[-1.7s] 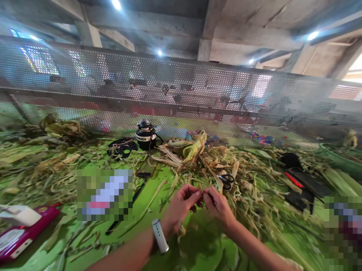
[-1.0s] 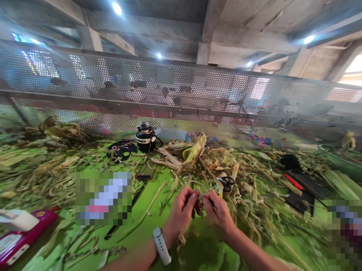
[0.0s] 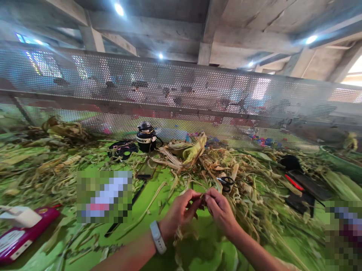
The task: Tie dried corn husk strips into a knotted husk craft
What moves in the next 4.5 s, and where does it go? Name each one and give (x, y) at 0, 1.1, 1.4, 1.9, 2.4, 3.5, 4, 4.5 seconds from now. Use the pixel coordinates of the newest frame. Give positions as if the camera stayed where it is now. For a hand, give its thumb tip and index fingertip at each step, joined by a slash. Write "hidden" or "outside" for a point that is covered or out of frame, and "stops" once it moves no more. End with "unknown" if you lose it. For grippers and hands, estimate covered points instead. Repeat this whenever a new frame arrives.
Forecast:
knotted corn husk craft: (203, 200) (201, 199) (197, 198) (198, 199) (197, 199) (187, 234) (192, 211) (201, 234)
left hand: (204, 202)/(204, 202) (203, 199)/(202, 198) (200, 194)/(199, 201) (201, 192)/(199, 198) (201, 194)/(196, 198) (186, 174)/(184, 177) (184, 204)/(184, 191) unknown
right hand: (205, 195)/(207, 205) (202, 194)/(206, 205) (200, 195)/(204, 206) (201, 194)/(204, 205) (201, 194)/(203, 203) (191, 229)/(187, 237) (207, 191)/(207, 195) (201, 201)/(201, 207)

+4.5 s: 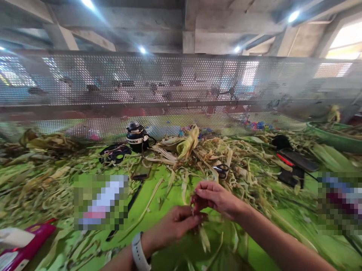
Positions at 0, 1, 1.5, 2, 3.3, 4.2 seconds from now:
knotted corn husk craft: (199, 222) (187, 194) (187, 196) (184, 194) (183, 209) (181, 205)
right hand: (196, 191)/(197, 197) (190, 195)/(192, 204) (190, 195)/(195, 203) (190, 203)/(190, 209) (188, 204)/(187, 209) (188, 202)/(184, 201)

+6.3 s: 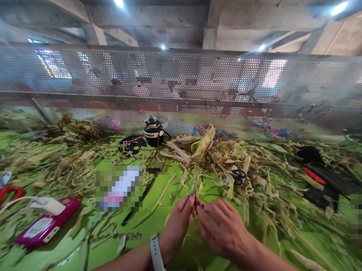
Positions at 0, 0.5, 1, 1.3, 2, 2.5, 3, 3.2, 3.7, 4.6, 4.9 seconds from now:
knotted corn husk craft: (195, 196) (205, 201) (204, 203) (204, 202) (195, 186) (179, 163) (175, 172) (181, 174) (185, 173) (190, 187) (192, 186)
left hand: (197, 198)/(199, 204) (207, 206)/(209, 216) (208, 208)/(206, 218) (206, 206)/(204, 217) (195, 190)/(196, 195) (175, 171)/(176, 172) (171, 167)/(172, 169) (175, 169)/(178, 172) (184, 178)/(184, 181) (190, 185)/(189, 189) (190, 188)/(188, 192)
right hand: (199, 220)/(195, 211) (206, 203)/(201, 200) (206, 209)/(199, 200) (207, 206)/(200, 199) (220, 184)/(217, 173) (214, 187)/(213, 189) (191, 201)/(194, 201) (193, 177)/(200, 181) (196, 173)/(202, 173) (187, 198)/(191, 205) (197, 192)/(202, 198)

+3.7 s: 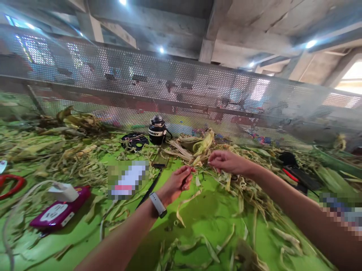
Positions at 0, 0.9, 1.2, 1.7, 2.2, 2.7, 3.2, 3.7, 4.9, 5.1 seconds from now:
knotted corn husk craft: (196, 166) (199, 178) (201, 177) (206, 184) (200, 179) (215, 197) (202, 181) (202, 181) (179, 151) (192, 160)
left hand: (195, 170)/(194, 173) (199, 176)/(197, 180) (199, 178)/(196, 183) (204, 185)/(203, 193) (199, 176)/(199, 182) (203, 198)/(209, 205) (196, 180)/(196, 189) (192, 189)/(198, 190) (178, 159)/(176, 163) (189, 167)/(187, 170)
right hand: (206, 165)/(209, 166) (198, 186)/(199, 193) (206, 181)/(208, 188) (224, 180)/(226, 185) (201, 184)/(204, 190) (209, 175)/(210, 180) (206, 191)/(207, 197) (198, 195)/(203, 204) (218, 179)/(221, 187) (219, 185)/(220, 185)

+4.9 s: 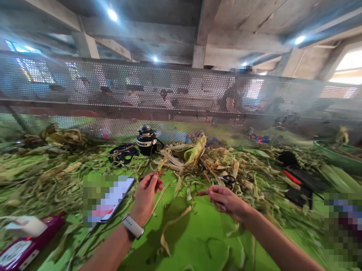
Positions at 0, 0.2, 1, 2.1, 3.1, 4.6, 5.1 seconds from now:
knotted corn husk craft: (162, 164) (177, 173) (186, 192) (186, 194) (186, 197) (199, 227) (199, 233)
left hand: (161, 174)/(161, 177) (173, 182)/(173, 185) (186, 194)/(186, 200) (188, 196)/(189, 200) (188, 197)/(186, 196) (202, 222)/(204, 224) (200, 225)/(197, 228)
right hand: (207, 193)/(211, 202) (210, 199)/(211, 199) (186, 204)/(186, 213) (188, 202)/(185, 200) (191, 198)/(187, 197) (191, 187)/(190, 186) (184, 196)/(183, 192)

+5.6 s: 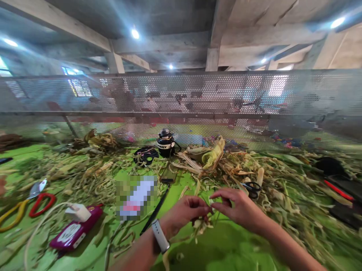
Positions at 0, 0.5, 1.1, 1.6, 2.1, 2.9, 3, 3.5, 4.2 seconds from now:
knotted corn husk craft: (204, 221) (208, 235) (213, 238) (210, 222) (212, 228) (214, 232) (215, 235) (212, 229) (215, 219)
left hand: (214, 210)/(210, 215) (220, 234)/(218, 240) (220, 229)/(221, 243) (215, 213)/(214, 224) (215, 224)/(216, 218) (209, 222)/(213, 221) (211, 224)/(212, 222) (212, 222)/(211, 216) (214, 215)/(217, 210)
right hand: (212, 204)/(212, 202) (212, 217)/(219, 220) (213, 201)/(213, 200) (214, 221)/(221, 230) (223, 233)/(224, 237) (216, 233)/(214, 226) (216, 233)/(214, 226) (217, 227)/(215, 224) (219, 215)/(214, 216)

